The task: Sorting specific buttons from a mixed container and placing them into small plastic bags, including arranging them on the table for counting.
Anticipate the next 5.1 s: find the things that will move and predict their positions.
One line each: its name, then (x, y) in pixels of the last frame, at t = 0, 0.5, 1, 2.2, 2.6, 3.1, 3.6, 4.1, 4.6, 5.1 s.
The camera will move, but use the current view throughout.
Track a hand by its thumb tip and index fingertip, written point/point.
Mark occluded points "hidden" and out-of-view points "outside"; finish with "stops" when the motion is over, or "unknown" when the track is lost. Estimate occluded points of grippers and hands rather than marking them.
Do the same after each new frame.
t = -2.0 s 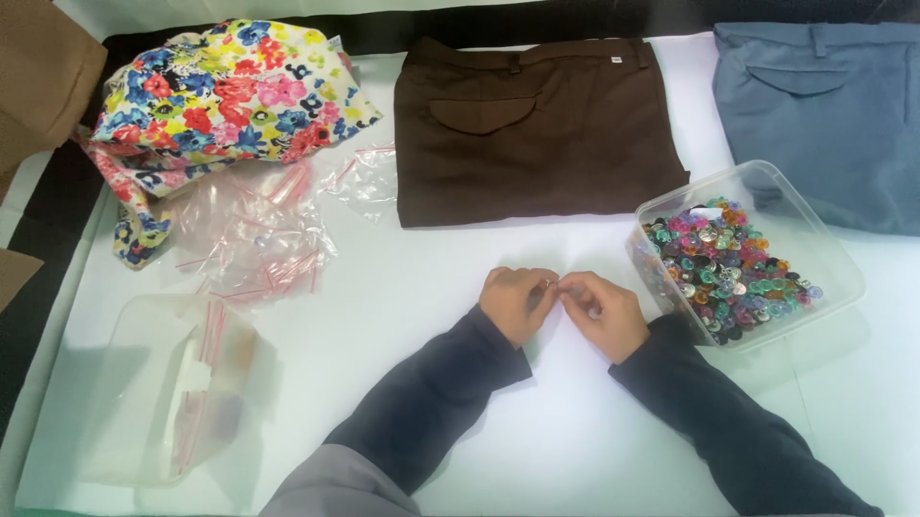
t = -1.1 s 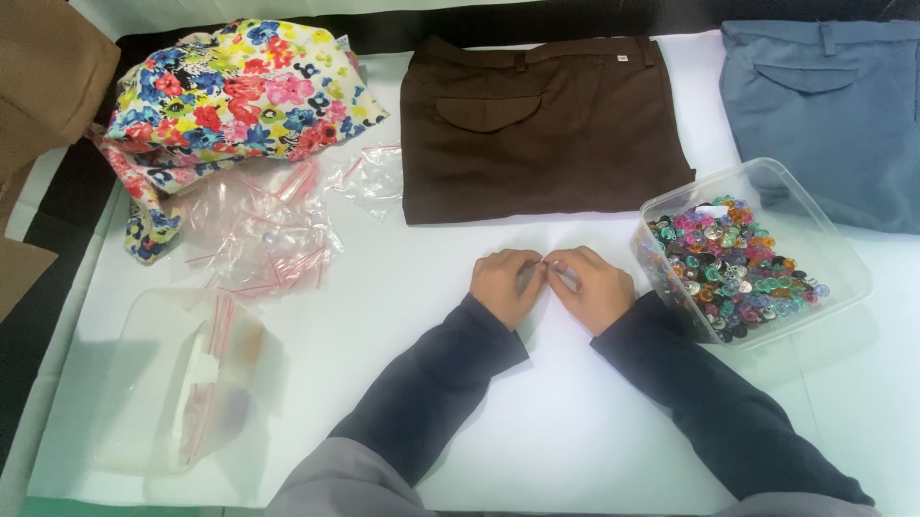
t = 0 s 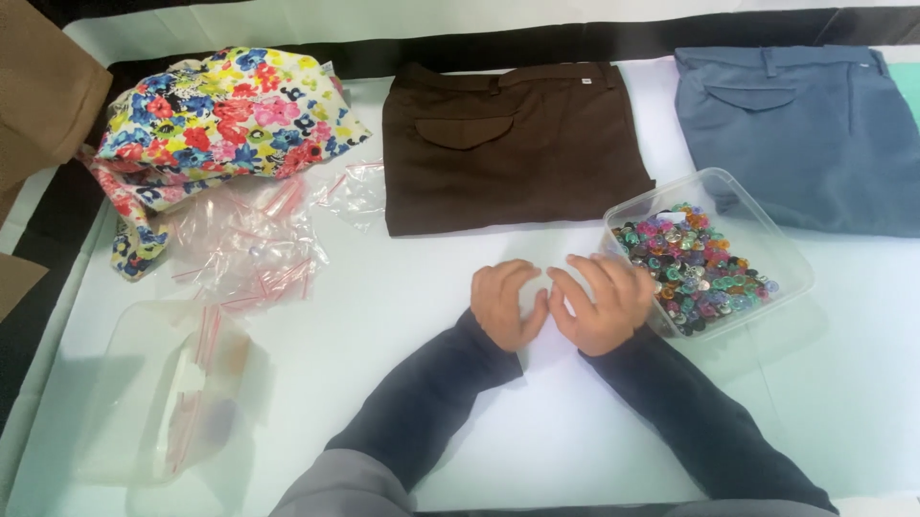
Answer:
left hand: (545, 290)/(538, 271) (663, 283)/(672, 265) (672, 292)/(662, 233) (675, 280)/(651, 260) (674, 266)/(663, 225) (677, 238)/(664, 232) (668, 233)/(661, 235) (674, 241)/(667, 228) (670, 238)/(675, 230) (668, 234)/(680, 226)
right hand: (557, 281)/(553, 273) (685, 225)/(705, 188) (661, 248)/(658, 221) (676, 233)/(670, 224) (683, 226)/(676, 211) (691, 223)/(674, 213) (688, 221)/(687, 209) (678, 233)/(682, 219) (685, 230)/(679, 223) (676, 230)/(675, 225)

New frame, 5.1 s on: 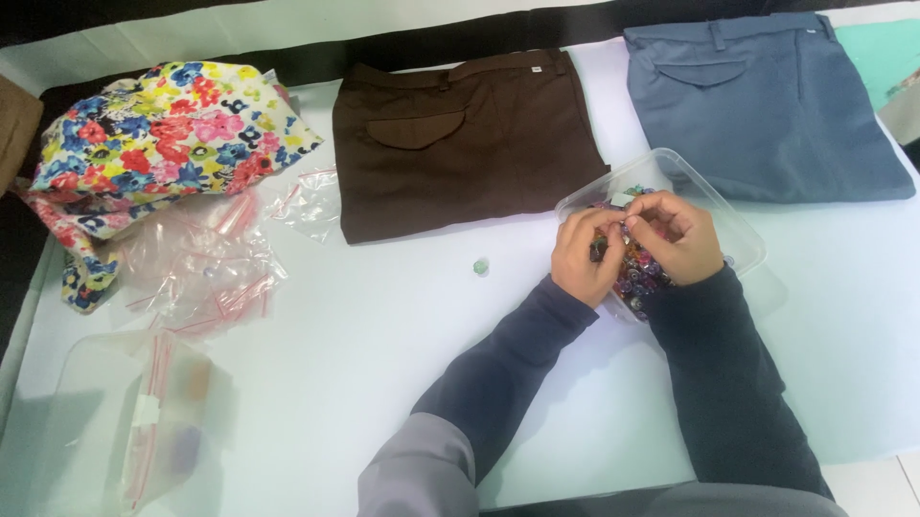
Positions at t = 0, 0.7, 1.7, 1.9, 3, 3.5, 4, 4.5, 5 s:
translucent green button: (482, 266) hidden (465, 274) (464, 274) (459, 271) stops
translucent green button: (624, 223) (523, 280) (486, 270) (485, 270) stops
left hand: (614, 223)/(624, 214) (522, 280)/(527, 275) (460, 271)/(460, 269) (460, 271)/(459, 267) (464, 279)/(457, 265) (461, 280)/(454, 264) (463, 282)/(455, 260) (555, 320)/(552, 299) (625, 270)/(624, 221)
right hand: (623, 218)/(623, 213) (527, 284)/(519, 279) (485, 284)/(481, 264) (483, 284)/(481, 263) (484, 277)/(483, 262) (482, 276)/(481, 258) (497, 288)/(497, 259) (610, 255)/(617, 258) (627, 239)/(626, 216)

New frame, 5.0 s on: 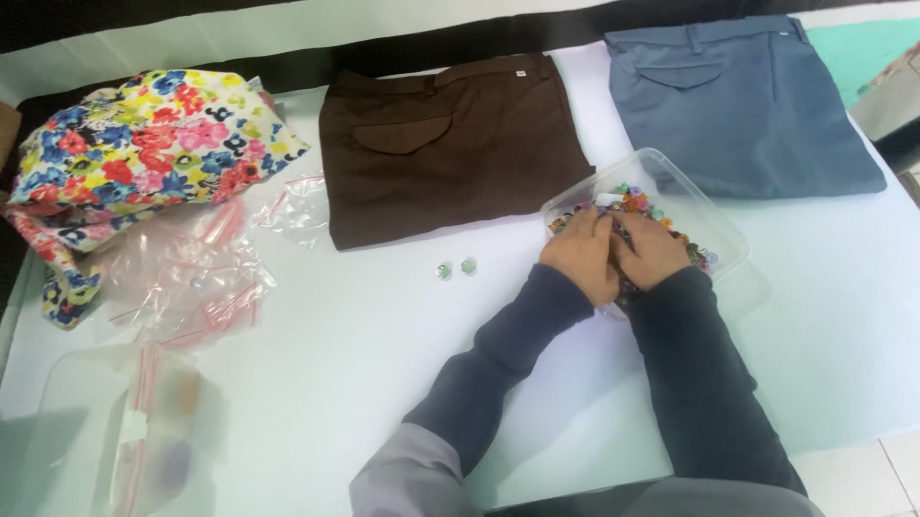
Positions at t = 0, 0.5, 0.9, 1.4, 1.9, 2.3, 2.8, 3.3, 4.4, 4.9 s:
left hand: (611, 266)/(608, 218) (615, 267)/(599, 237) (615, 266)/(597, 248) (622, 261)/(605, 252) (609, 251)/(602, 243) (611, 250)/(603, 227) (623, 243)/(610, 217) (638, 241)/(621, 228) (635, 236)/(623, 237) (625, 220)/(618, 223)
right hand: (612, 236)/(610, 214) (608, 256)/(609, 217) (607, 259)/(613, 232) (620, 241)/(620, 215) (640, 229)/(621, 217) (658, 207)/(636, 197) (652, 232)/(633, 197) (650, 223)/(635, 195) (642, 226)/(639, 190) (634, 214)/(634, 210)

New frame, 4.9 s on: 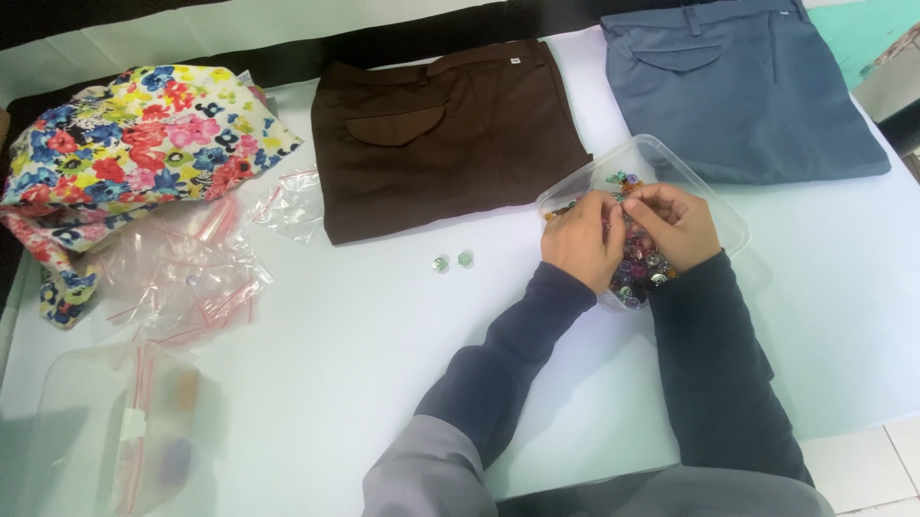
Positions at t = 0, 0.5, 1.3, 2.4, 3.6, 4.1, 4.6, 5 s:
translucent green button: (621, 203) (592, 219) (475, 303) (414, 275) stops
left hand: (616, 210)/(610, 214) (588, 221)/(589, 219) (472, 299)/(471, 301) (410, 271)/(408, 271) (418, 279)/(407, 269) (479, 306)/(475, 292) (594, 265)/(593, 255) (617, 258)/(590, 217)
right hand: (627, 204)/(627, 200) (598, 215)/(596, 215) (477, 308)/(477, 300) (466, 278)/(470, 252) (465, 283)/(465, 255) (474, 276)/(470, 261) (605, 219)/(625, 208) (615, 206)/(619, 206)

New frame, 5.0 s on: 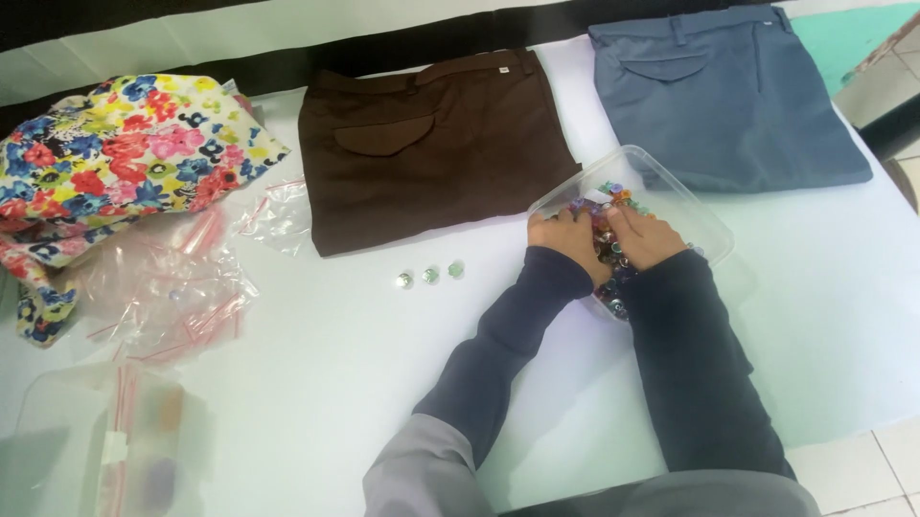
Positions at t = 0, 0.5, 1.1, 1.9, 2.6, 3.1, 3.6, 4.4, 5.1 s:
translucent green button: hidden hidden hidden hidden hidden (600, 228) (565, 229) (456, 262) (386, 284)
left hand: (612, 263)/(585, 222) (589, 254)/(576, 241) (593, 247)/(579, 235) (601, 248)/(596, 211) (608, 245)/(606, 217) (610, 232)/(601, 220) (569, 236)/(565, 227) (404, 296)/(398, 279) (391, 294)/(385, 275)
right hand: (609, 211)/(612, 210) (609, 232)/(597, 223) (620, 212)/(594, 214) (600, 237)/(611, 199) (588, 229)/(612, 223) (596, 218)/(604, 224) (567, 235)/(573, 230) (469, 291)/(470, 268) (461, 284)/(462, 259)

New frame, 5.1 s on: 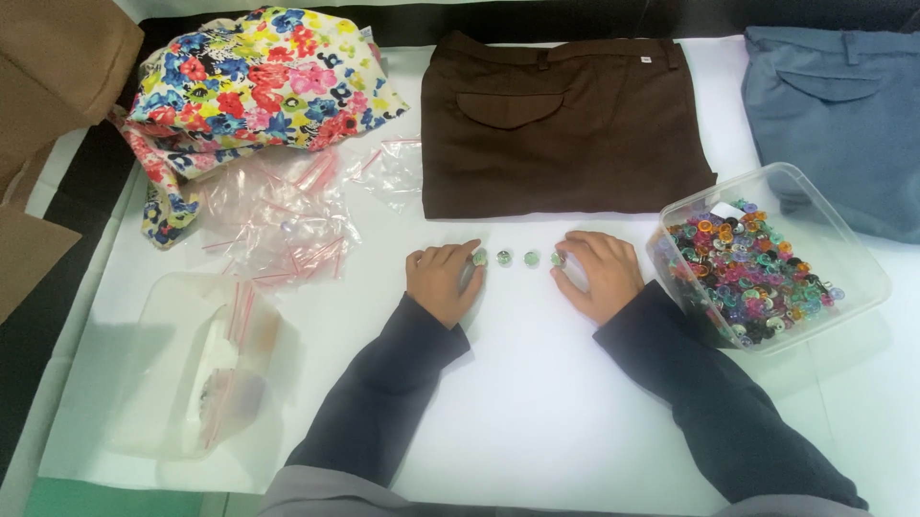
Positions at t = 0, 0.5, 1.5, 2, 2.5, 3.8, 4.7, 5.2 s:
left hand: (480, 269)/(476, 248) (481, 268)/(476, 251) (484, 273)/(475, 247) (572, 301)/(579, 273) (704, 320)/(719, 288) (711, 284)/(698, 248) (710, 268)/(704, 238) (737, 262)/(725, 231)
right hand: (554, 273)/(558, 249) (556, 271)/(558, 248) (558, 272)/(567, 237) (580, 289)/(594, 264) (730, 238)/(738, 219) (697, 272)/(706, 241) (729, 243)/(739, 214) (736, 234)/(736, 240)

